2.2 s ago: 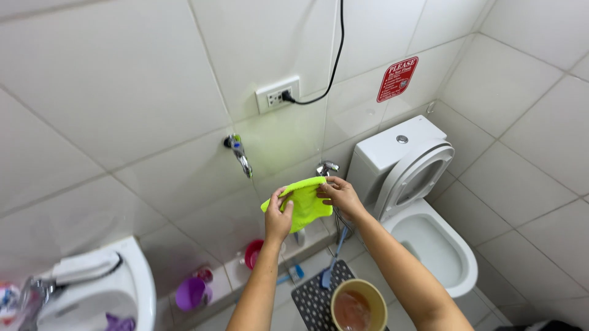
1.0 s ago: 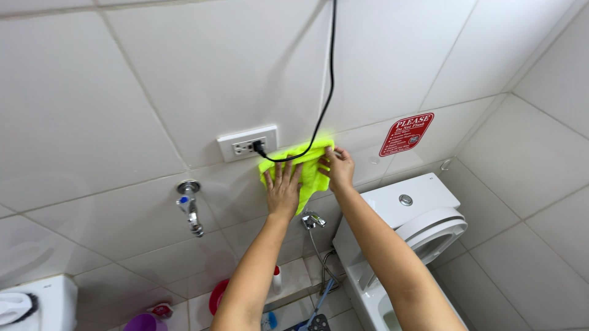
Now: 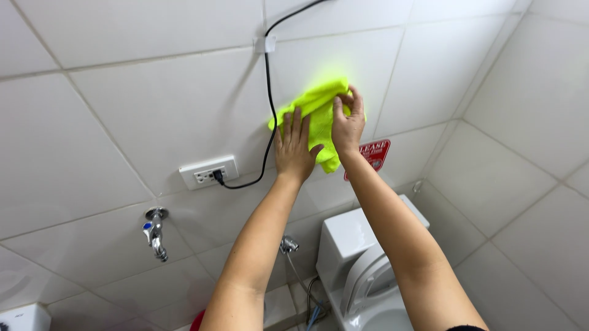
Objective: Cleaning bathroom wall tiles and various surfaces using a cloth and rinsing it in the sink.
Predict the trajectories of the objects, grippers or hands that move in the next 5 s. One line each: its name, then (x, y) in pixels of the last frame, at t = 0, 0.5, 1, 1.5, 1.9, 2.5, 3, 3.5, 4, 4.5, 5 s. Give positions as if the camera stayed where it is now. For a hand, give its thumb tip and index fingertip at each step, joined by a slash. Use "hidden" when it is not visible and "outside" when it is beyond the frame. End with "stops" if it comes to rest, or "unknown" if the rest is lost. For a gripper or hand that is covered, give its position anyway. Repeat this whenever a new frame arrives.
neon yellow-green cloth: (318, 120) (335, 137) (308, 194) (312, 189) (350, 84) (383, 117) (343, 71) (402, 21) (443, 23) (419, 92) outside
left hand: (322, 147)/(306, 116) (332, 152)/(332, 130) (297, 211)/(300, 190) (311, 205)/(301, 191) (349, 105)/(332, 81) (365, 117)/(383, 97) (331, 85)/(331, 55) (399, 42)/outside (441, 42)/outside (395, 95)/(421, 78) (485, 1)/outside
right hand: (338, 99)/(343, 91) (332, 139)/(341, 120) (309, 203)/(312, 183) (312, 199)/(314, 181) (347, 93)/(346, 68) (377, 115)/(400, 93) (331, 81)/(350, 41) (403, 21)/outside (440, 27)/outside (422, 94)/(436, 70) outside

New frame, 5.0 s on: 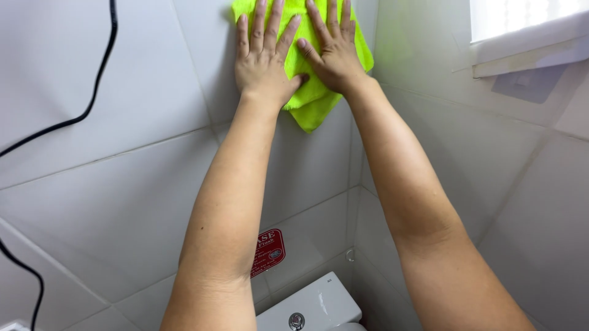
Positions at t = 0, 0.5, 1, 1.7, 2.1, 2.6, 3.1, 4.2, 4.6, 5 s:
neon yellow-green cloth: (302, 55) (344, 133) (314, 228) (337, 238) (302, 279) (243, 320) outside outside outside outside
left hand: (306, 76)/(298, 15) (341, 150)/(347, 116) (299, 235)/(312, 212) (329, 244)/(334, 225) (290, 288)/(298, 267) outside/(233, 304) outside outside outside outside
right hand: (298, 44)/(308, 4) (341, 133)/(354, 109) (311, 230)/(323, 208) (336, 244)/(346, 221) (301, 280)/(312, 258) (245, 305)/(252, 293) outside/(188, 325) outside outside unknown

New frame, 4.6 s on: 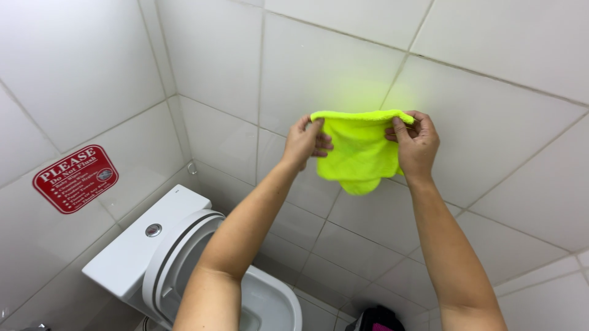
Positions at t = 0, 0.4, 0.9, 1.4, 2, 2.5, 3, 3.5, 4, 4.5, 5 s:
neon yellow-green cloth: (359, 147) (359, 74) (349, 57) (330, 29) (272, 149) (243, 46) (214, 122) (190, 34) (193, 87) (220, 167) (260, 162)
left hand: (323, 120)/(325, 122) (323, 49)/(318, 43) (347, 41)/(339, 11) (326, 17)/outside (266, 151)/(264, 135) (240, 47)/(226, 20) (212, 121)/(202, 105) (191, 29)/(171, 0) (189, 85)/(178, 66) (219, 165)/(206, 157) (261, 160)/(247, 148)
right hand: (397, 118)/(401, 114) (398, 51)/(421, 27) (351, 41)/(350, 15) (340, 25)/outside (265, 150)/(271, 131) (238, 42)/(232, 14) (212, 127)/(206, 109) (185, 33)/(177, 8) (189, 88)/(183, 66) (220, 172)/(209, 156) (266, 169)/(255, 153)

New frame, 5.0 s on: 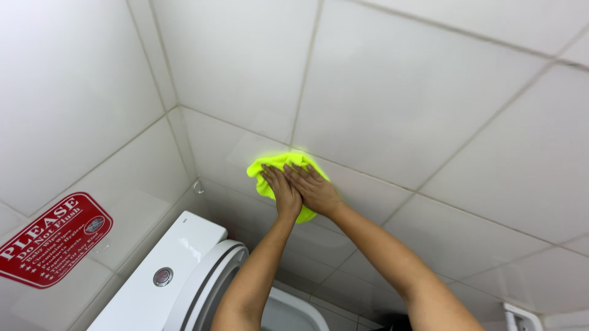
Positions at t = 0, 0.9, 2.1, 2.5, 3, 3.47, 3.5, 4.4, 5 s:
neon yellow-green cloth: (290, 181) (406, 106) (384, 210) (547, 111) outside (540, 200) (531, 202) outside outside
left hand: (290, 177)/(272, 164) (411, 114)/(404, 74) (384, 220)/(380, 199) (556, 106)/(564, 60) outside (556, 209)/outside (546, 214)/(581, 192) outside outside
right hand: (299, 190)/(285, 171) (411, 116)/(429, 86) (389, 230)/(399, 208) (559, 127)/outside outside (541, 207)/outside (531, 212)/(575, 203) outside outside

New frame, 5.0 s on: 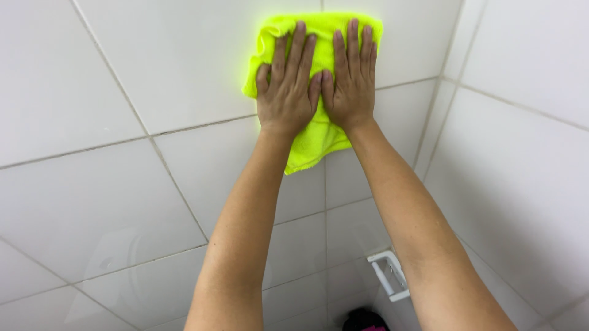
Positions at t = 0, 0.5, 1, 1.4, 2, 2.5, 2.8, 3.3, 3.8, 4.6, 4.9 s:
neon yellow-green cloth: (313, 87) (334, 188) (359, 188) (403, 124) (419, 130) (380, 226) (358, 255) (319, 201) (278, 259) (190, 239) (155, 232)
left hand: (315, 71)/(306, 36) (334, 187)/(339, 174) (350, 182)/(364, 169) (397, 122)/(405, 101) (413, 131)/(427, 109) (372, 239)/(383, 220) (346, 271)/(357, 252) (302, 211)/(306, 191) (260, 269)/(270, 252) (186, 254)/(167, 238) (151, 241)/(130, 222)
right hand: (326, 67)/(339, 30) (339, 181)/(354, 161) (358, 178)/(382, 159) (402, 110)/(417, 84) (427, 117)/(445, 94) (382, 225)/(398, 210) (358, 259)/(376, 246) (313, 200)/(323, 175) (273, 260)/(282, 242) (185, 245)/(172, 230) (144, 231)/(129, 215)

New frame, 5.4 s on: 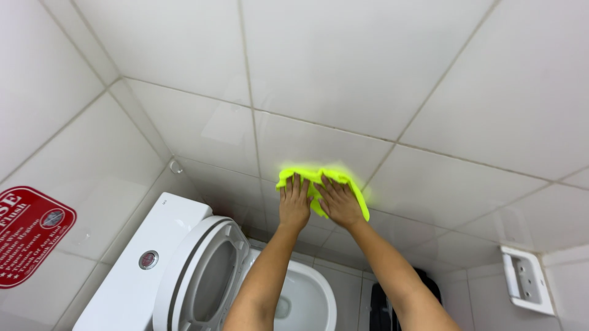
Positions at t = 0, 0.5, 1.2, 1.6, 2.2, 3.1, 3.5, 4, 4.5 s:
neon yellow-green cloth: (321, 191) (280, 147) (237, 126) (197, 126) (240, 174) (424, 169) (421, 168) (381, 218) (397, 233)
left hand: (312, 195)/(305, 177) (276, 151)/(252, 134) (215, 128)/(209, 118) (183, 117)/(178, 106) (225, 163)/(227, 160) (422, 180)/(427, 167) (429, 173)/(430, 161) (378, 214)/(377, 211) (393, 234)/(390, 224)
right hand: (320, 201)/(316, 183) (282, 153)/(262, 136) (241, 130)/(216, 109) (200, 133)/(176, 112) (257, 189)/(244, 175) (421, 193)/(436, 169) (407, 188)/(422, 167) (384, 225)/(384, 213) (399, 243)/(405, 228)

